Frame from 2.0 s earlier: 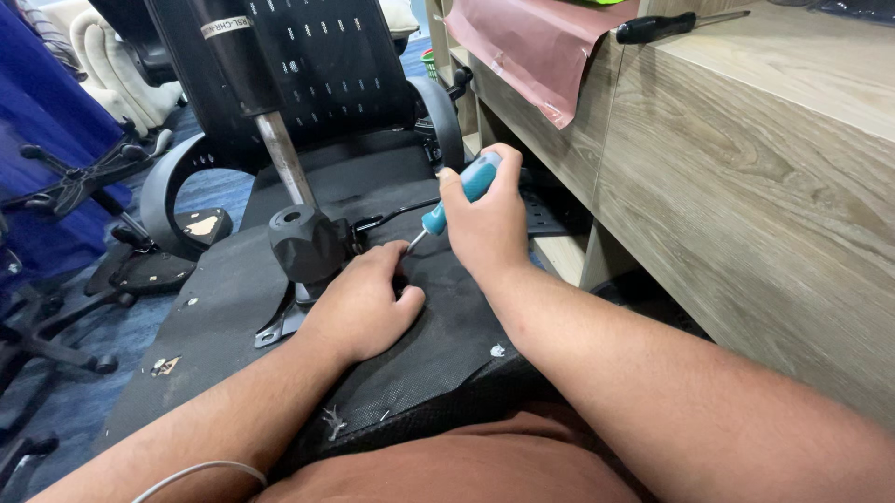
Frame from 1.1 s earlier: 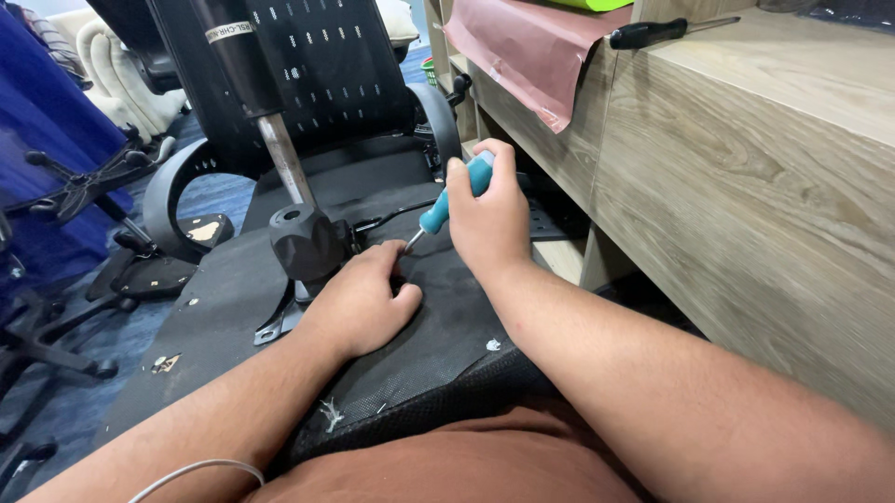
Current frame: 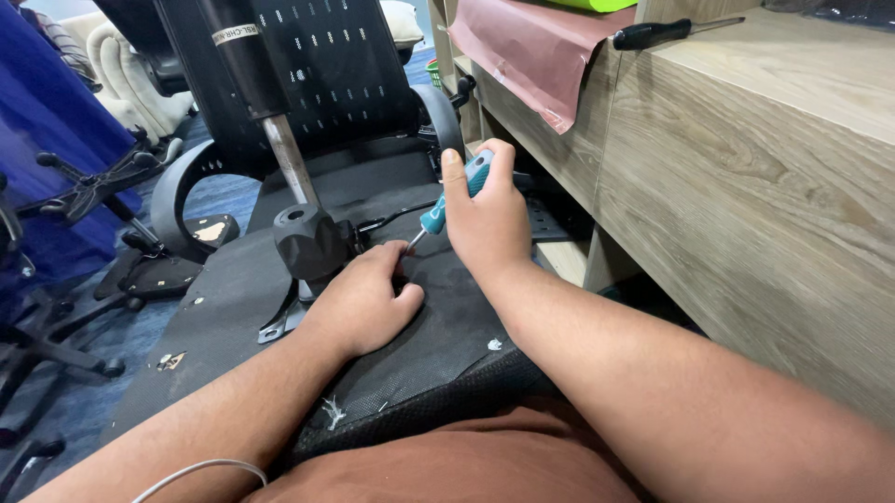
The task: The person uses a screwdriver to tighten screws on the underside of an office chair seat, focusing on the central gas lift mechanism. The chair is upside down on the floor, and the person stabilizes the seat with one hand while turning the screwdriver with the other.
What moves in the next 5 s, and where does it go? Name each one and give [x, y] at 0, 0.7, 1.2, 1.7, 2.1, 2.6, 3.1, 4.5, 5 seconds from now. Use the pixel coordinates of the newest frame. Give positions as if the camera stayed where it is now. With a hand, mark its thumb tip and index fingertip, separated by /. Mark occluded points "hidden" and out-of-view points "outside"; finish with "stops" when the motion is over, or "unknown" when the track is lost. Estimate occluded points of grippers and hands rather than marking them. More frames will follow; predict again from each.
right hand: [449, 159]/[478, 149] [471, 176]/[476, 142] [462, 163]/[480, 154] [455, 165]/[479, 150] [457, 169]/[478, 147] [484, 161]/[482, 139] [466, 165]/[485, 169] [450, 168]/[482, 154] [450, 175]/[483, 154]

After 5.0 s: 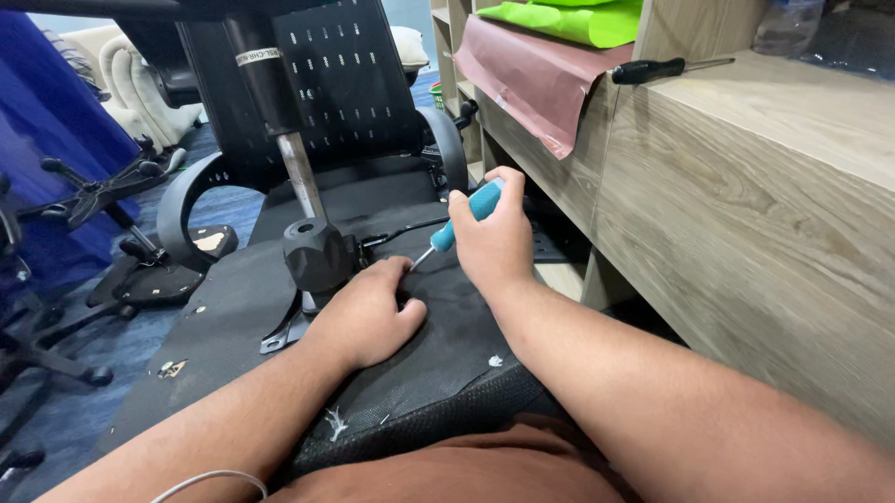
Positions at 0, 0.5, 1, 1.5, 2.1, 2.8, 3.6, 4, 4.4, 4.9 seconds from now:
right hand: [459, 196]/[492, 176] [452, 197]/[488, 183] [465, 180]/[489, 178] [462, 183]/[489, 169] [481, 199]/[486, 171] [471, 200]/[494, 182] [464, 199]/[492, 169] [467, 196]/[490, 170] [470, 196]/[490, 174] [483, 196]/[484, 176]

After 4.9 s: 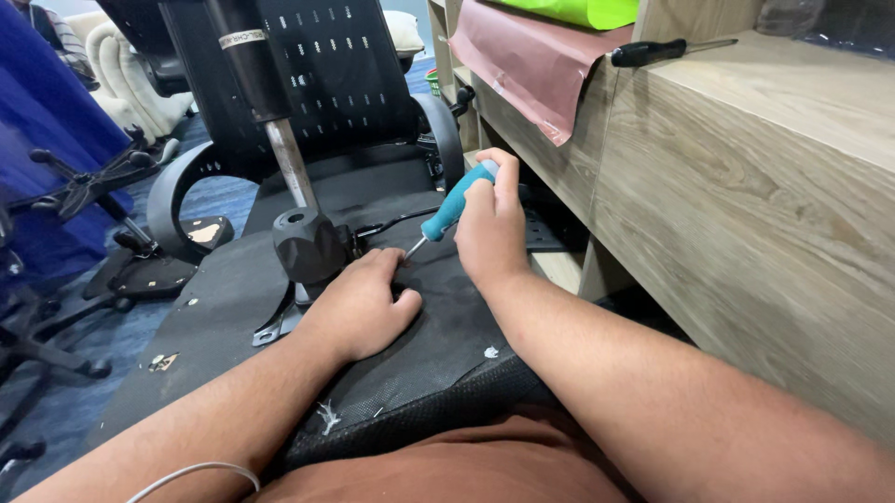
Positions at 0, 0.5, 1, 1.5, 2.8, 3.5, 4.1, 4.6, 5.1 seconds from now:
right hand: [477, 177]/[477, 157] [457, 173]/[481, 163] [448, 172]/[481, 153] [458, 170]/[484, 165] [476, 185]/[479, 157] [468, 174]/[481, 151] [459, 175]/[481, 169] [456, 186]/[483, 162] [465, 179]/[472, 148]

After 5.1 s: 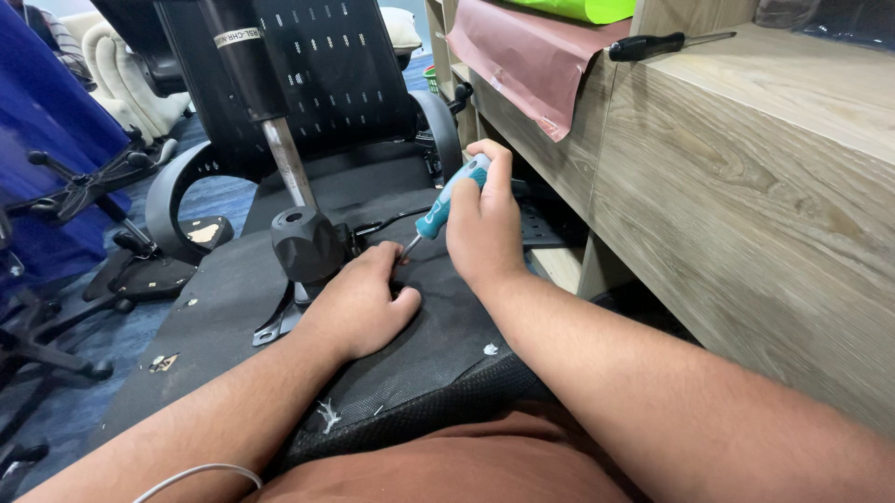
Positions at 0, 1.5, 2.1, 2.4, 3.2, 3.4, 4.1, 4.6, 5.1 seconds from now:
right hand: [464, 175]/[471, 144] [466, 162]/[479, 146] [444, 184]/[476, 160] [456, 170]/[476, 159] [461, 175]/[474, 150] [450, 174]/[473, 156] [461, 170]/[477, 168] [445, 172]/[472, 162] [464, 155]/[477, 160]

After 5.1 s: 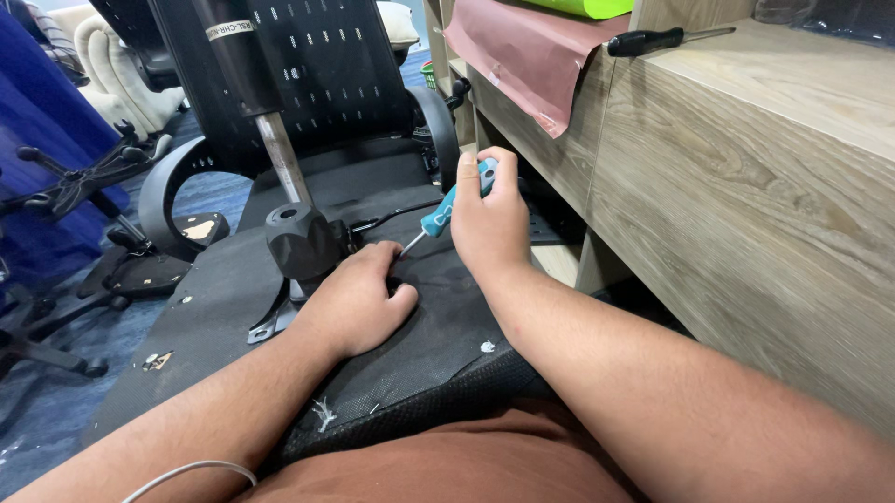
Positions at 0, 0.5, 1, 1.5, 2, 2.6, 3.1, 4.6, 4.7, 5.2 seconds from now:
teal-handled screwdriver: [446, 208] [444, 208] [443, 205] [448, 208] [453, 215] [455, 226] [452, 227] [439, 215] [444, 219] [438, 227]
right hand: [464, 154]/[477, 159] [459, 166]/[475, 161] [467, 171]/[477, 152] [463, 185]/[452, 159] [471, 183]/[458, 173] [468, 185]/[473, 203] [463, 181]/[465, 210] [455, 196]/[453, 172] [442, 188]/[457, 196] [434, 181]/[453, 202]

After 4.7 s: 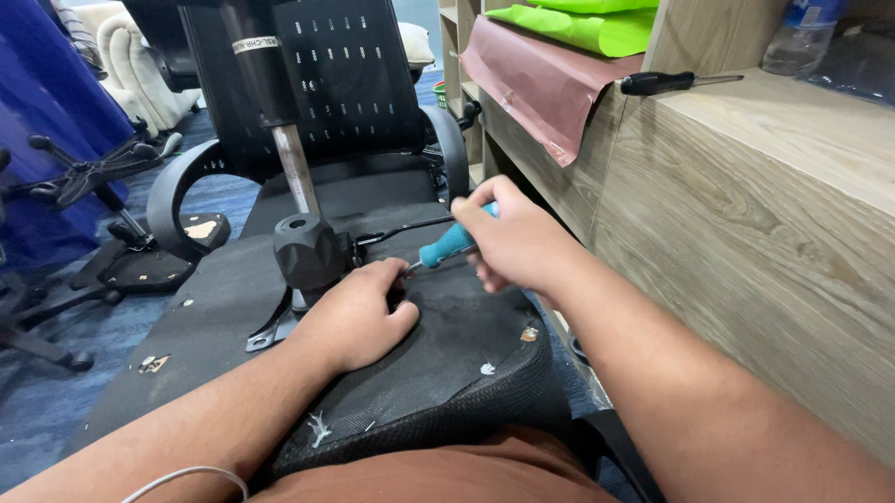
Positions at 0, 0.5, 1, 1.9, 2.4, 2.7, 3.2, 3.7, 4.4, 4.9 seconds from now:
right hand: [453, 208]/[466, 217] [445, 201]/[462, 223] [447, 206]/[457, 210] [440, 208]/[443, 175] [443, 206]/[455, 194] [451, 214]/[451, 188] [450, 206]/[453, 189] [450, 197]/[461, 209] [447, 212]/[447, 180] [447, 204]/[446, 189]

